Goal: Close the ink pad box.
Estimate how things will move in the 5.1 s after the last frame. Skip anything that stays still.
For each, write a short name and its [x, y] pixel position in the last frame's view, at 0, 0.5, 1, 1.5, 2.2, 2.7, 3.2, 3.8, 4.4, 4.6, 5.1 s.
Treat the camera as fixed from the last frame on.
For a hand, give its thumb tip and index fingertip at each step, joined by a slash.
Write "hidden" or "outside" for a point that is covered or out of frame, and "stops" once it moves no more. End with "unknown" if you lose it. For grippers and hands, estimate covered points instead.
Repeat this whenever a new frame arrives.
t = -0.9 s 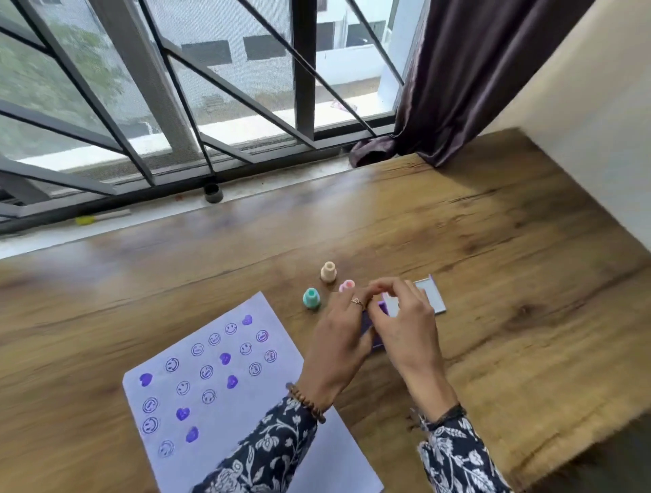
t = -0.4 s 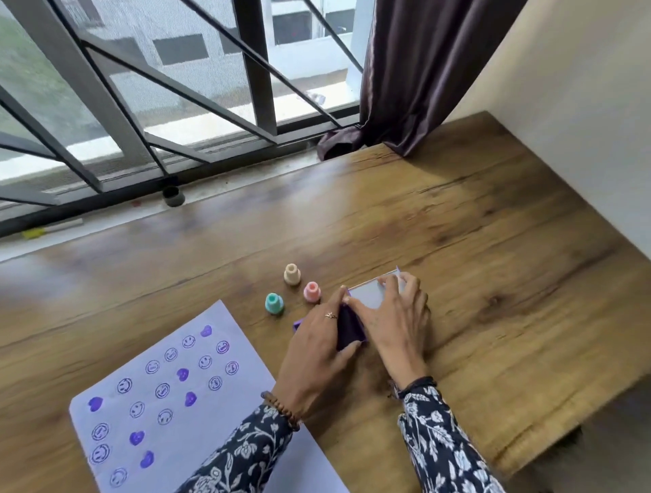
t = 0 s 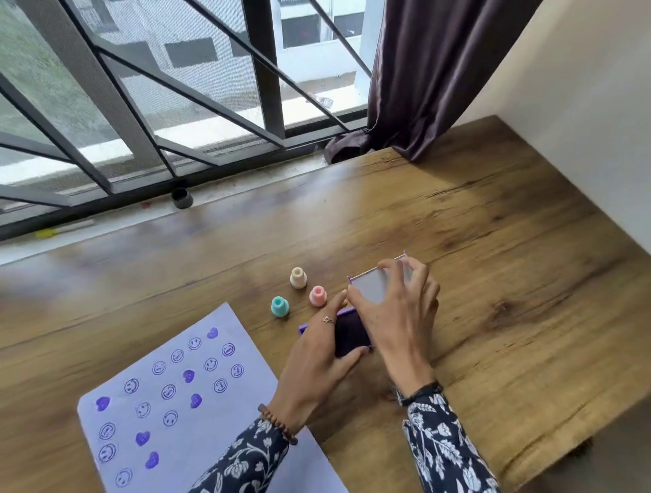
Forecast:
white ink pad lid: [379, 284] [325, 352] [342, 356] [330, 340] [330, 346] [331, 349] [335, 355] [339, 358] [336, 350] stops
purple ink pad base: [346, 331] [331, 335] [316, 338] [321, 322] [325, 325] [327, 326] [329, 331] [329, 334] [331, 329] [332, 328] [339, 352]
left hand: [373, 346]/[357, 285] [343, 376]/[301, 298] [329, 389]/[284, 318] [315, 364]/[284, 300] [316, 371]/[280, 297] [311, 376]/[279, 296] [310, 371]/[281, 299] [315, 367]/[283, 295] [315, 373]/[289, 298] [322, 377]/[292, 297] [321, 376]/[311, 341]
right hand: [350, 286]/[379, 268] [348, 325]/[362, 315] [316, 371]/[373, 324] [307, 352]/[372, 318] [304, 355]/[364, 337] [301, 354]/[364, 342] [305, 360]/[368, 346] [309, 364]/[374, 349] [306, 355]/[368, 343] [306, 354]/[367, 339] [357, 363]/[371, 332]

